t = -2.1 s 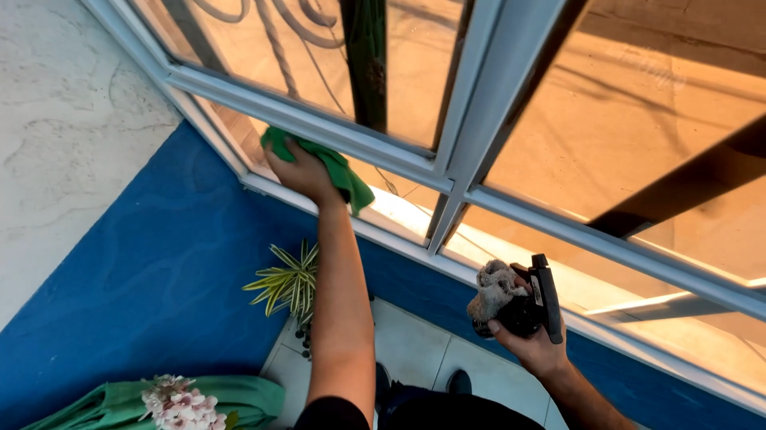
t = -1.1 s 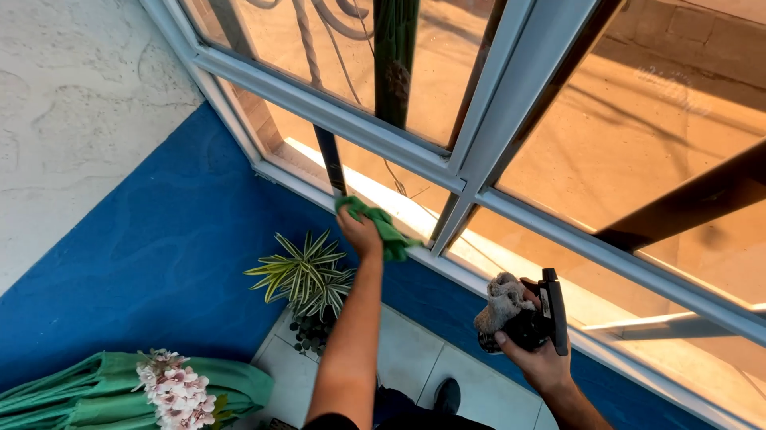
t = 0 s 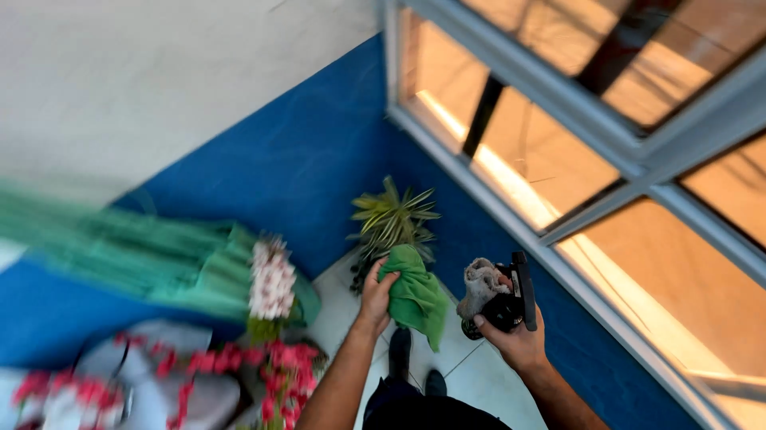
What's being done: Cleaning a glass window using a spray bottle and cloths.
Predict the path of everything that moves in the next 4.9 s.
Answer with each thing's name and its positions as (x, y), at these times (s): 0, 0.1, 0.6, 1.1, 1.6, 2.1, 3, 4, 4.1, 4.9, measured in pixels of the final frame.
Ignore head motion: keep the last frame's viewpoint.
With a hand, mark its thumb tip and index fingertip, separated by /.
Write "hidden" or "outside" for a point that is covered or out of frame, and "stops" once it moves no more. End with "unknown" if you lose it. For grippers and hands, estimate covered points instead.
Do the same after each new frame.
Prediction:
green cloth: (414, 293) (383, 310) outside outside outside outside hidden hidden hidden hidden
black spray bottle: (500, 311) (488, 319) (358, 362) outside outside outside (473, 401) (486, 329) (483, 325) (476, 307)
gray cloth: (480, 287) (465, 296) (327, 359) outside outside (188, 414) (507, 367) (535, 368) (528, 365) (531, 361)
left hand: (396, 272)/(397, 261) (370, 295)/(369, 283) outside outside outside outside (495, 416)/(491, 397) (511, 344)/(502, 325) (508, 337)/(499, 319) (506, 301)/(505, 284)
right hand: (478, 320)/(499, 278) (466, 330)/(483, 281) (348, 387)/(336, 338) outside/(193, 424) outside outside/(210, 393) (516, 394)/(525, 354) (550, 394)/(555, 373) (560, 393)/(559, 371) (545, 372)/(560, 364)

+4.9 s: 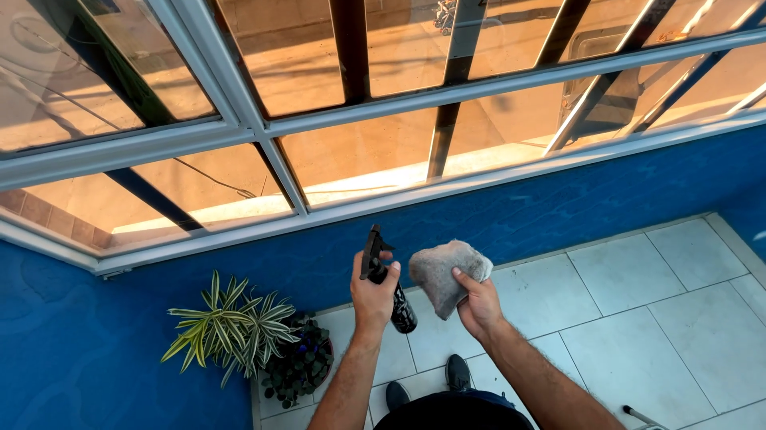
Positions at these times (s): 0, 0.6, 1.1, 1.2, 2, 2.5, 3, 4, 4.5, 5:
black spray bottle: (389, 289) (435, 273) (545, 266) (592, 269) (765, 231) outside outside outside outside outside
gray cloth: (448, 274) (457, 257) (546, 258) (587, 261) outside outside outside outside outside outside
left hand: (397, 264)/(385, 255) (442, 254)/(420, 224) (560, 263)/(550, 220) (604, 263)/(600, 220) outside outside outside outside outside outside
right hand: (459, 271)/(459, 255) (469, 261)/(446, 256) (556, 267)/(531, 256) (601, 269)/(575, 259) outside outside outside outside outside outside

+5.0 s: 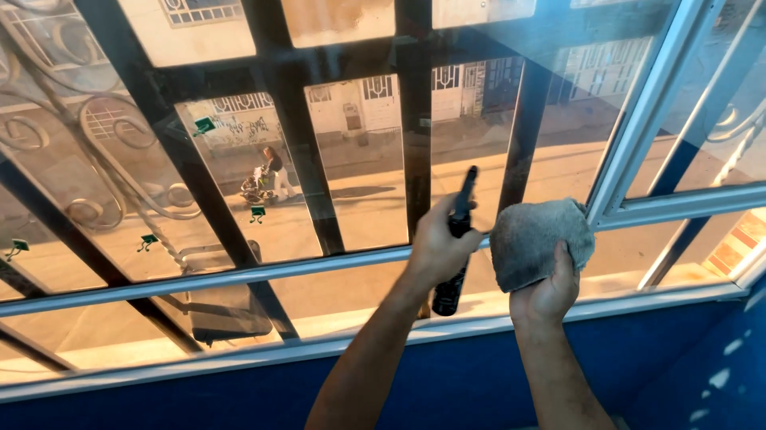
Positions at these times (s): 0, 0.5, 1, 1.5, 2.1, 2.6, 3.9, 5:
black spray bottle: (454, 253) (374, 287) (396, 304) (373, 286) (353, 249) (309, 222) (173, 148) (211, 154)
gray cloth: (539, 242) (546, 268) (497, 188) hidden hidden (488, 87) hidden hidden
left hand: (479, 233)/(469, 201) (382, 264)/(369, 248) (408, 285)/(406, 251) (383, 274)/(381, 232) (365, 233)/(366, 184) (322, 208)/(324, 165) (176, 126)/(153, 59) (214, 136)/(195, 66)
right hand: (566, 245)/(563, 222) (567, 270)/(569, 251) (469, 216)/(473, 189) unknown

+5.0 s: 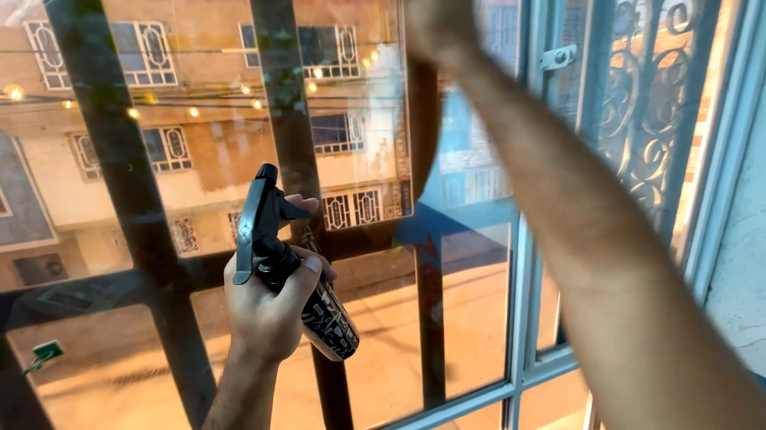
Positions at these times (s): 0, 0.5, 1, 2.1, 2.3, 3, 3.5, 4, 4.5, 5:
black spray bottle: (302, 284) (306, 283) (283, 310) (364, 351) (367, 366) (391, 377) (398, 386) (406, 388) (421, 409) outside
gray cloth: hidden hidden hidden (395, 304) (421, 262) (514, 114) (523, 176) (524, 278) (536, 186) (546, 360)
left hand: (308, 265)/(293, 202) (316, 265)/(305, 218) (294, 288)/(264, 229) (374, 334)/(366, 294) (378, 352)/(365, 292) (405, 365)/(399, 311) (408, 375)/(398, 310) (417, 375)/(406, 313) (433, 392)/(420, 335) (430, 427)/(416, 374)

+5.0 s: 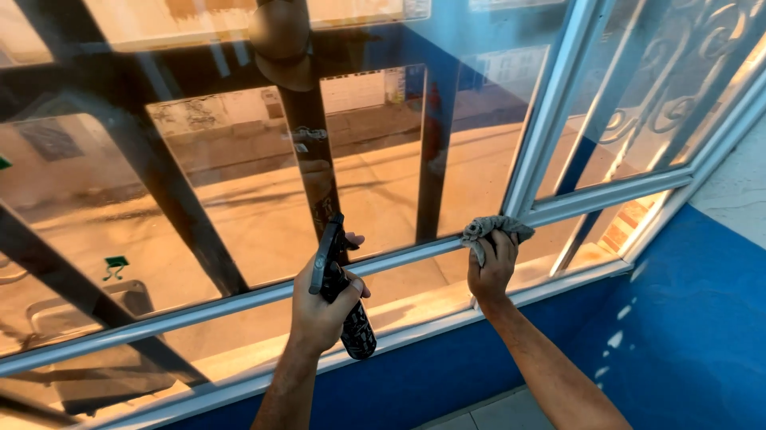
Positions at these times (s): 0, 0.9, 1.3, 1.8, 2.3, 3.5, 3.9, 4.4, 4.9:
black spray bottle: (343, 299) (316, 322) (316, 313) (295, 310) (293, 321) (311, 319) (313, 316) (314, 320) (320, 354)
gray cloth: (494, 234) (431, 41) (354, 157) (336, 265) (379, 89) (512, 14) (477, 231) (472, 164) (422, 260)
left hand: (353, 285)/(348, 241) (327, 314)/(314, 266) (326, 303)/(318, 254) (308, 301)/(302, 262) (303, 307)/(298, 273) (321, 308)/(314, 255) (325, 304)/(318, 257) (326, 312)/(323, 268) (328, 339)/(318, 298)
right hand: (469, 247)/(474, 235) (395, 94)/(394, 58) (372, 191)/(337, 173) (352, 287)/(320, 278) (370, 140)/(358, 102) (473, 42)/outside (453, 243)/(463, 222) (448, 188)/(457, 163) (405, 281)/(401, 262)

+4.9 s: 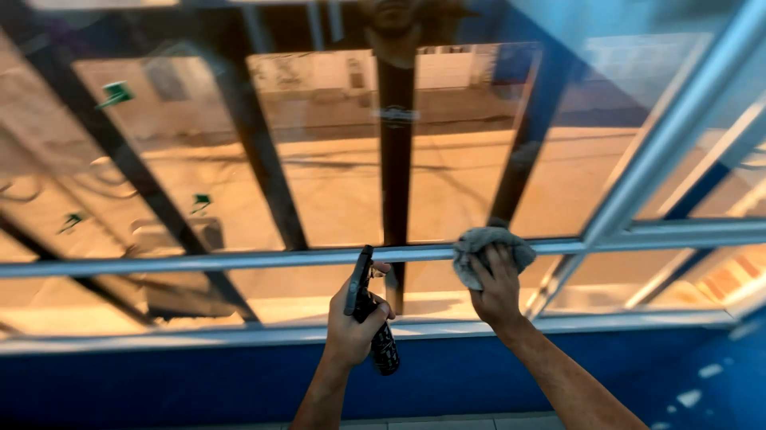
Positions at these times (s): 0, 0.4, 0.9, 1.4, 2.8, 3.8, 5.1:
black spray bottle: (372, 319) (373, 347) (345, 341) (337, 325) (340, 308) (317, 326) (328, 323)
gray cloth: (491, 253) (407, 246) (337, 243) (378, 226) (297, 140) (326, 175) (432, 196)
left hand: (382, 307)/(380, 266) (380, 330)/(366, 294) (356, 329)/(347, 293) (349, 315)/(348, 278) (354, 297)/(352, 255) (330, 314)/(319, 270) (340, 315)/(333, 269)
right hand: (468, 270)/(468, 251) (402, 276)/(384, 252) (343, 291)/(319, 253) (374, 253)/(354, 231) (291, 189)/(269, 158) (300, 210)/(301, 173) (416, 226)/(414, 209)

